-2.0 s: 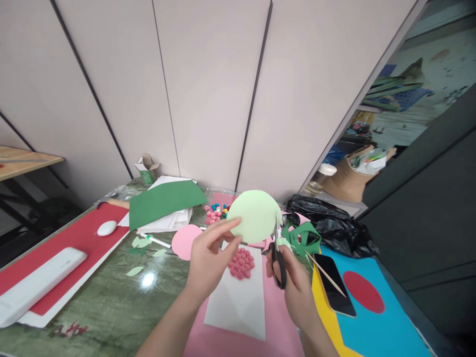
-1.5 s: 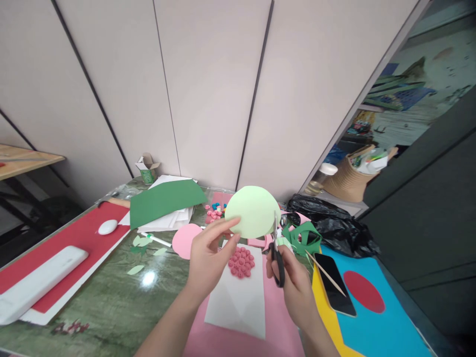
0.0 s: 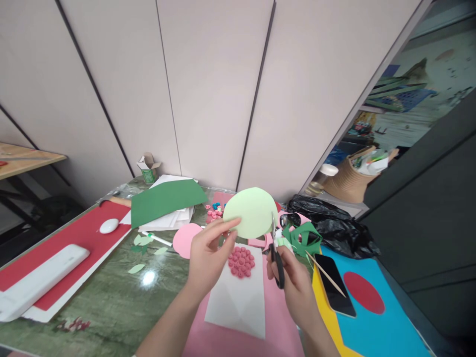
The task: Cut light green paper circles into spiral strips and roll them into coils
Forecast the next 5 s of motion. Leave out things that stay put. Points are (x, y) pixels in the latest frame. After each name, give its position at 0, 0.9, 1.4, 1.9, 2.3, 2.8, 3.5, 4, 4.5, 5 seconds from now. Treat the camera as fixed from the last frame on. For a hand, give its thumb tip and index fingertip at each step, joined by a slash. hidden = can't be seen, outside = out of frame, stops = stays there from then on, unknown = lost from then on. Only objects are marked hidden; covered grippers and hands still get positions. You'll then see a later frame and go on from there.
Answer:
left hand: (236, 233)/(241, 221) (239, 237)/(241, 220) (238, 234)/(241, 222) (240, 235)/(236, 217) (244, 238)/(243, 220) (242, 237)/(241, 219) (240, 235)/(241, 221) (240, 240)/(245, 226) (235, 236)/(242, 227) (232, 235)/(239, 222)
right hand: (275, 258)/(276, 276) (273, 258)/(271, 269) (274, 258)/(276, 275) (273, 261)/(274, 275) (275, 257)/(273, 270) (275, 258)/(273, 271) (275, 260)/(277, 276) (277, 260)/(273, 269) (278, 260)/(280, 278) (277, 263)/(280, 275)

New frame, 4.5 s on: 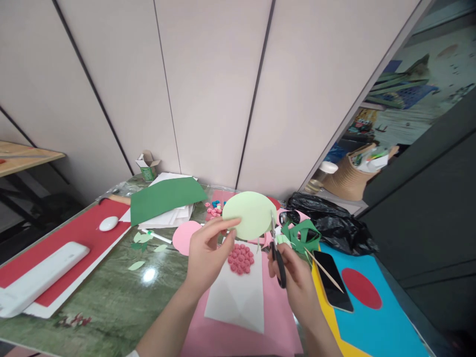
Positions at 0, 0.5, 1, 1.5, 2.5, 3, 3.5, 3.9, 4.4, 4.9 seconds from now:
stacked light green paper circles: (249, 215) (247, 215) (244, 217) (253, 224) (253, 226) (254, 229) (253, 229) (251, 226) (248, 224) (239, 216)
black-handled scissors: (276, 251) (276, 249) (302, 265) (292, 258) (290, 256) (291, 257) (290, 255) (305, 243) (311, 234) (278, 261)
left hand: (234, 233)/(241, 223) (231, 231)/(238, 219) (234, 230)/(239, 215) (241, 238)/(247, 222) (239, 236)/(246, 220) (237, 238)/(247, 224) (236, 237)/(247, 223) (236, 237)/(246, 221) (237, 235)/(244, 220) (234, 228)/(232, 213)
right hand: (276, 257)/(279, 274) (276, 259)/(278, 272) (302, 268)/(304, 282) (293, 263)/(301, 277) (294, 264)/(298, 278) (294, 265)/(300, 278) (292, 263)/(301, 277) (304, 244)/(310, 255) (310, 235)/(311, 237) (274, 270)/(272, 281)

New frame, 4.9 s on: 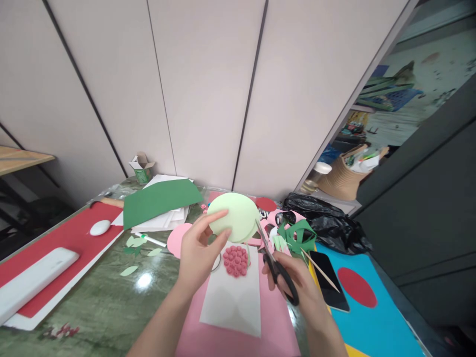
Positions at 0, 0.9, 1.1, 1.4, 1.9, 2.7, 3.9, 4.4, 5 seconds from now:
stacked light green paper circles: (234, 217) (243, 227) (243, 227) (242, 227) (242, 225) (240, 220) (244, 223) (242, 221) (246, 226)
left hand: (228, 229)/(226, 213) (236, 240)/(238, 220) (236, 241)/(238, 221) (236, 241)/(238, 221) (235, 239)/(239, 224) (231, 235)/(236, 221) (235, 241)/(239, 222) (232, 237)/(238, 224) (237, 243)/(242, 225)
right hand: (269, 271)/(267, 282) (279, 266)/(271, 275) (278, 267)/(275, 280) (275, 263)/(270, 275) (275, 261)/(274, 277) (274, 264)/(281, 285) (275, 264)/(281, 282) (275, 267)/(280, 282) (272, 260)/(274, 275)

